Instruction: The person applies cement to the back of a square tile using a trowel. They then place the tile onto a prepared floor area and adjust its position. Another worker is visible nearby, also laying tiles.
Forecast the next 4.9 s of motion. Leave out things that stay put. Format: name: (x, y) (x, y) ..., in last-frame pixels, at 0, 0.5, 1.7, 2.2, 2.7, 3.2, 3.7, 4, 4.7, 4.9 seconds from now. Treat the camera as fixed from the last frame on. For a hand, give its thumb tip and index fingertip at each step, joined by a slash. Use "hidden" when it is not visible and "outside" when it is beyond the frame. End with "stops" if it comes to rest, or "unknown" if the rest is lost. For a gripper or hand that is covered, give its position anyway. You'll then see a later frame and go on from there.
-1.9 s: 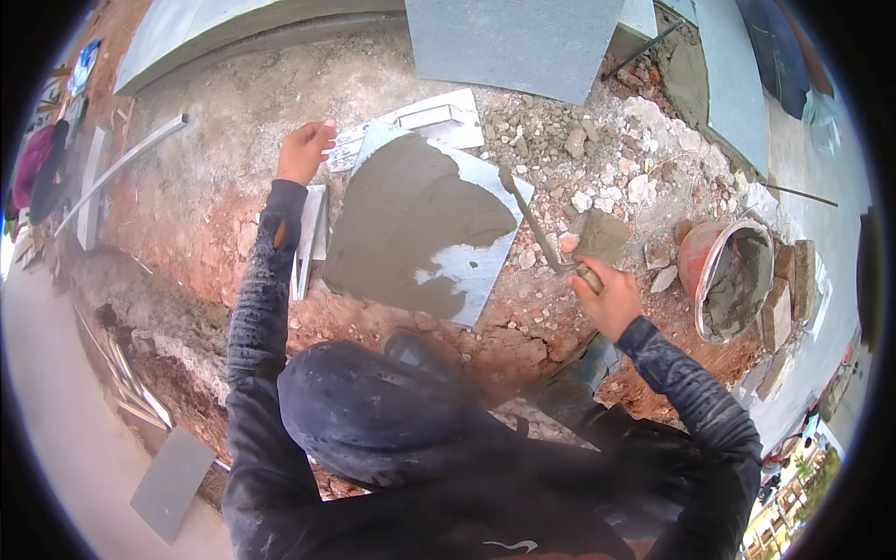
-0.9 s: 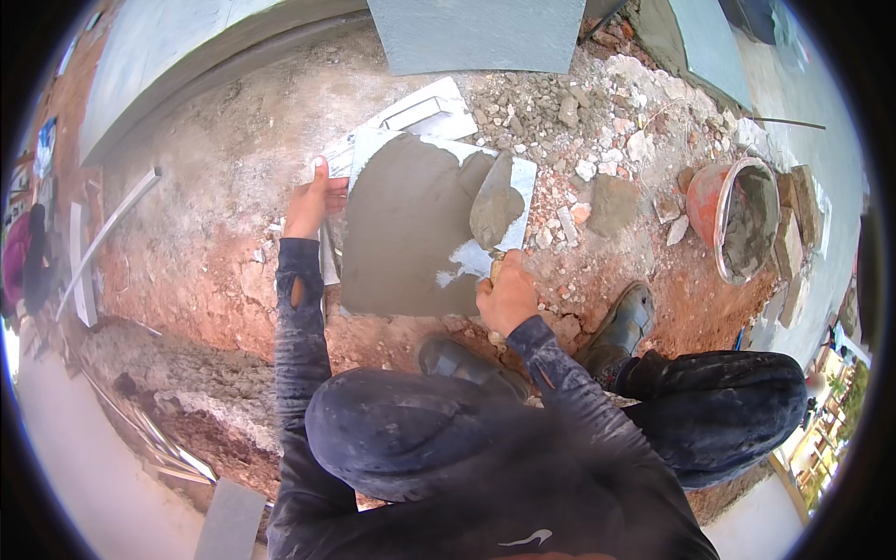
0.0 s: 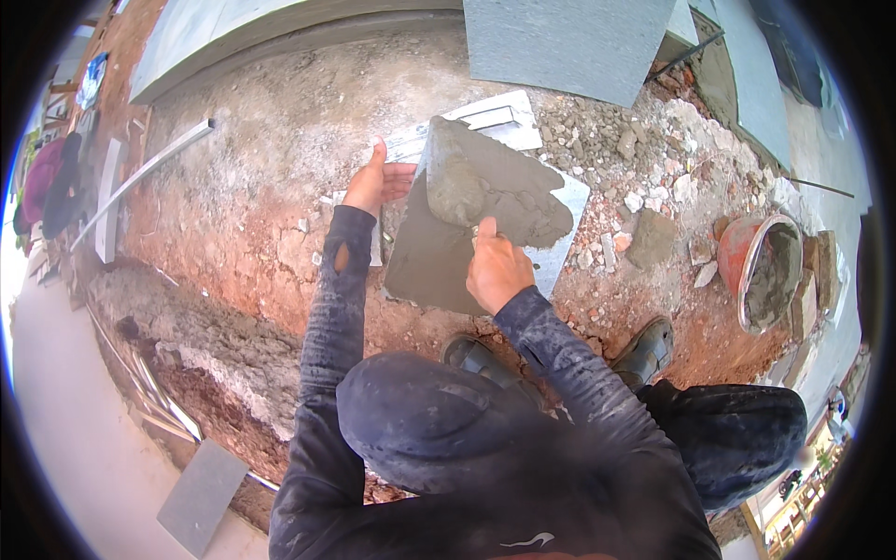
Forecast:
wooden-handled trowel: (461, 200) (499, 200) (478, 258) (538, 233) (559, 237) (536, 300) (498, 309) (562, 260) (515, 320) (547, 243)
left hand: (376, 138)/(413, 170) (365, 150)/(414, 175) (353, 151)/(394, 167) (356, 147)/(392, 165) (354, 150)/(390, 167) (348, 153)/(387, 169) (351, 152)/(388, 166) (350, 152)/(389, 167) (354, 156)/(388, 170) (374, 155)/(397, 167)
right hand: (481, 257)/(491, 243) (541, 253)/(540, 228) (503, 321)/(512, 298) (533, 292)/(547, 277) (553, 293)/(570, 274) (539, 353)/(554, 336) (512, 364)/(524, 348) (558, 313)/(575, 295) (553, 363)/(555, 345) (567, 298)/(575, 276)

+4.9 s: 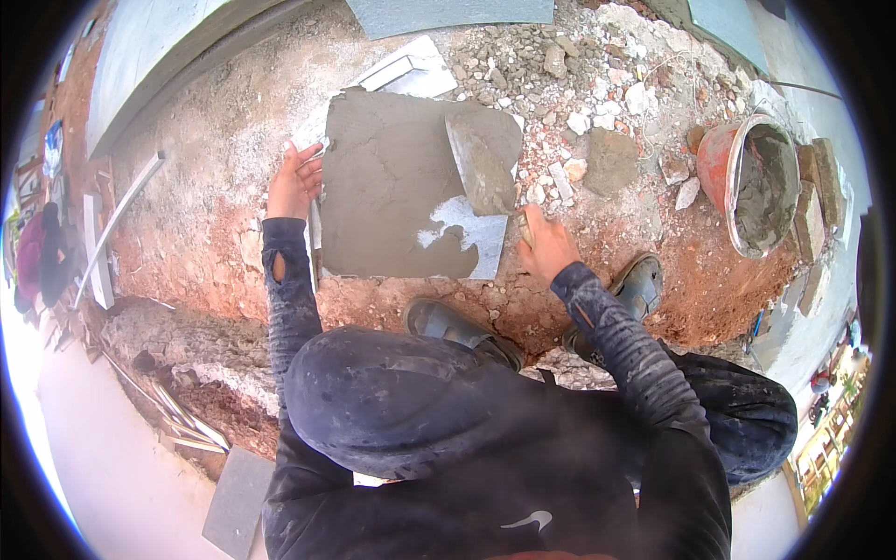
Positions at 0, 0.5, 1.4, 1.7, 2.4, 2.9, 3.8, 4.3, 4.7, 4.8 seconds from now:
square tile coated with cement: (417, 186) (416, 182) (414, 182) (395, 199) (359, 200) stops
wooden-handled trowel: (490, 188) (495, 229) (533, 181) (522, 165) (441, 136) (456, 178) (454, 174) (518, 232) (428, 203) (427, 234)
left hand: (290, 144)/(320, 148) (314, 188)/(328, 191) (302, 151)/(340, 157) (268, 206)/(310, 195) (268, 249)/(299, 233) (285, 245)/(300, 231) (275, 247)/(298, 232) stops
right hand: (524, 242)/(529, 217) (523, 283)/(523, 257) (511, 226)/(522, 213) (497, 216)/(508, 202) (488, 176)/(480, 144) (533, 182)/(513, 170) (537, 151)/(511, 146) (590, 221)/(570, 213) (492, 225)/(485, 214) (492, 255)/(484, 246)

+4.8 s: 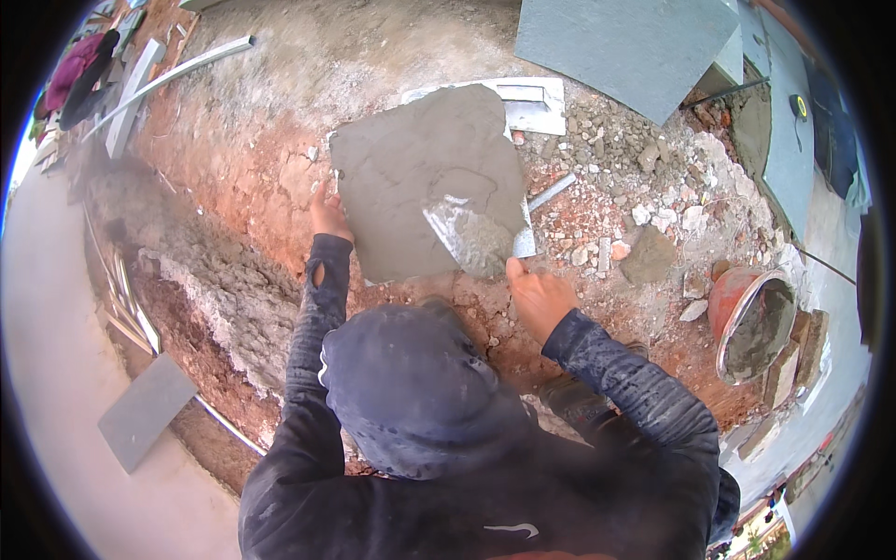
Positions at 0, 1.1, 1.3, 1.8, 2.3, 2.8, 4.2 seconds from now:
wooden-handled trowel: (480, 244) (531, 281) (539, 253) (465, 279) (452, 291) (524, 281) (546, 101)
right hand: (527, 287)/(526, 277) (589, 311)/(582, 296) (597, 299)/(593, 278) (526, 316)/(523, 303) (506, 335)/(505, 323) (538, 307)/(536, 301) (547, 104)/(554, 126)

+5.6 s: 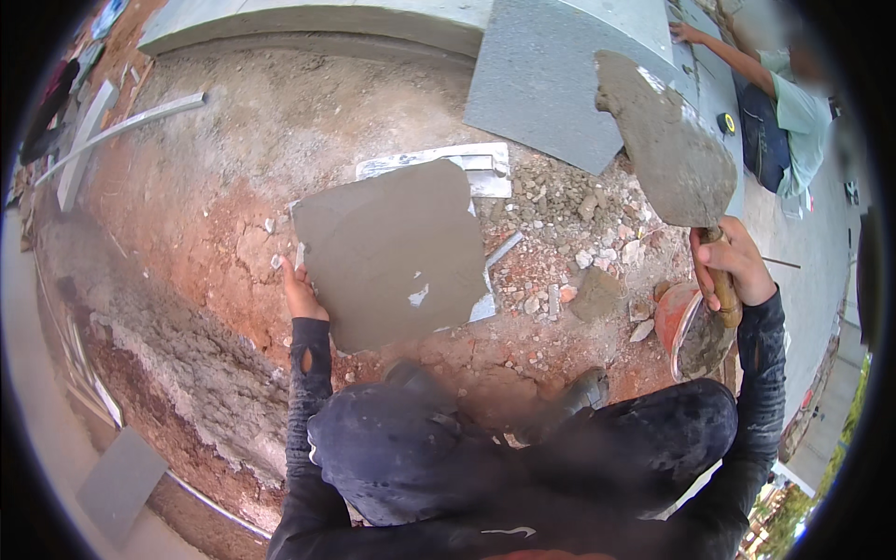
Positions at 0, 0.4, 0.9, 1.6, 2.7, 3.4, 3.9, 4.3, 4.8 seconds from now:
square tile coated with cement: (392, 256) (402, 253) (379, 247) (444, 251) stops
wooden-handled trowel: (686, 189) (720, 358) (696, 357) stops
left hand: (280, 259)/(313, 254) (283, 225)/(312, 233) (273, 211)/(290, 221) (283, 301)/(282, 319) (828, 319)/(786, 365) (837, 363)/(823, 372) (848, 380)/(837, 387) (831, 339)/(823, 342) (848, 331)/(839, 331)
right hand: (705, 252)/(700, 252) (700, 391)/(701, 388) (705, 359)/(716, 353) (664, 433)/(657, 431) (753, 547)/(746, 535) (745, 528)/(740, 527) (786, 471)/(784, 469) (779, 475)/(773, 475) (813, 422)/(809, 423)

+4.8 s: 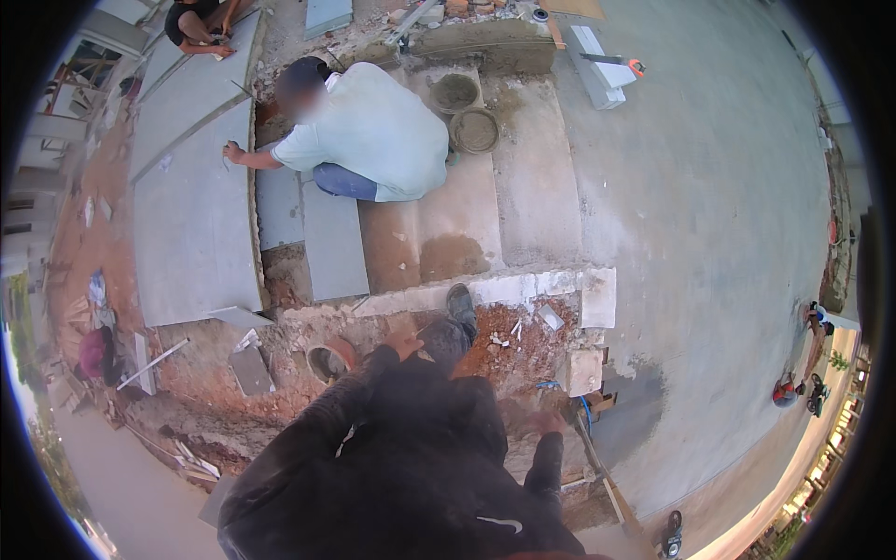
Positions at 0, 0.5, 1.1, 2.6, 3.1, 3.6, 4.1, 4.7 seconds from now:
wooden-handled trowel: hidden hidden hidden (399, 92) (435, 59) (514, 26) (511, 59) (503, 129)
gray mortar bucket with wire handle: (454, 94) (454, 94) (454, 94) (454, 94) (461, 92) (461, 76) (502, 68) (523, 230)
left hand: (424, 341)/(416, 342) (413, 340)/(415, 334) (454, 215)/(454, 234) (493, 91)/(498, 94) (440, 87)/(434, 95) (478, 58)/(479, 67) (507, 54)/(520, 69) (513, 208)/(525, 214)
right hand: (546, 408)/(545, 406) (574, 339)/(571, 338) (542, 145)/(541, 147) (400, 107)/(404, 108) (450, 58)/(451, 59) (514, 30)/(515, 30) (525, 28)/(521, 27) (536, 130)/(526, 126)

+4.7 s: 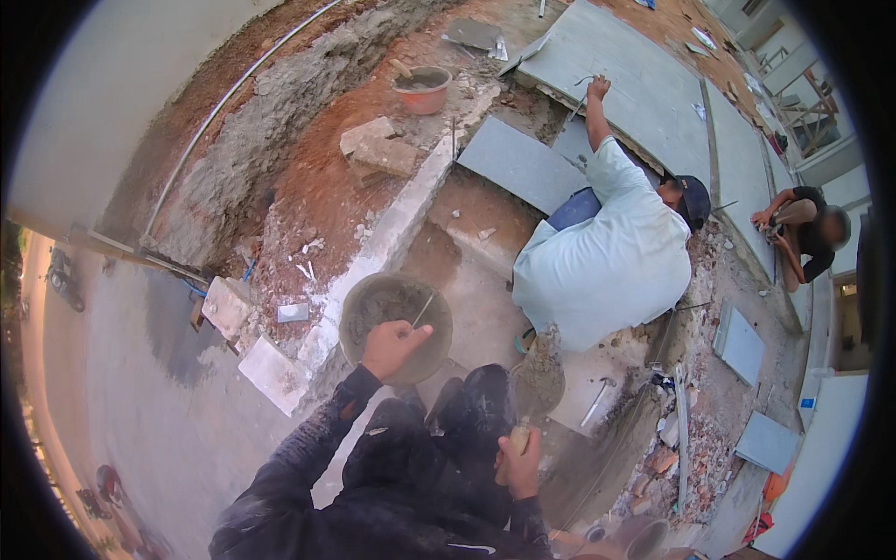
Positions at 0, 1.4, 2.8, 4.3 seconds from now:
wooden-handled trowel: (533, 399) (399, 214) (414, 205) (415, 219)
gray mortar bucket with wire handle: (395, 328) (389, 234) (398, 220) (398, 227)
left hand: (429, 332)/(412, 346) (342, 228)/(347, 234) (370, 194)/(370, 200) (364, 204)/(363, 210)
right hand: (504, 438)/(517, 431) (401, 215)/(411, 214) (433, 214)/(433, 207) (446, 220)/(444, 219)

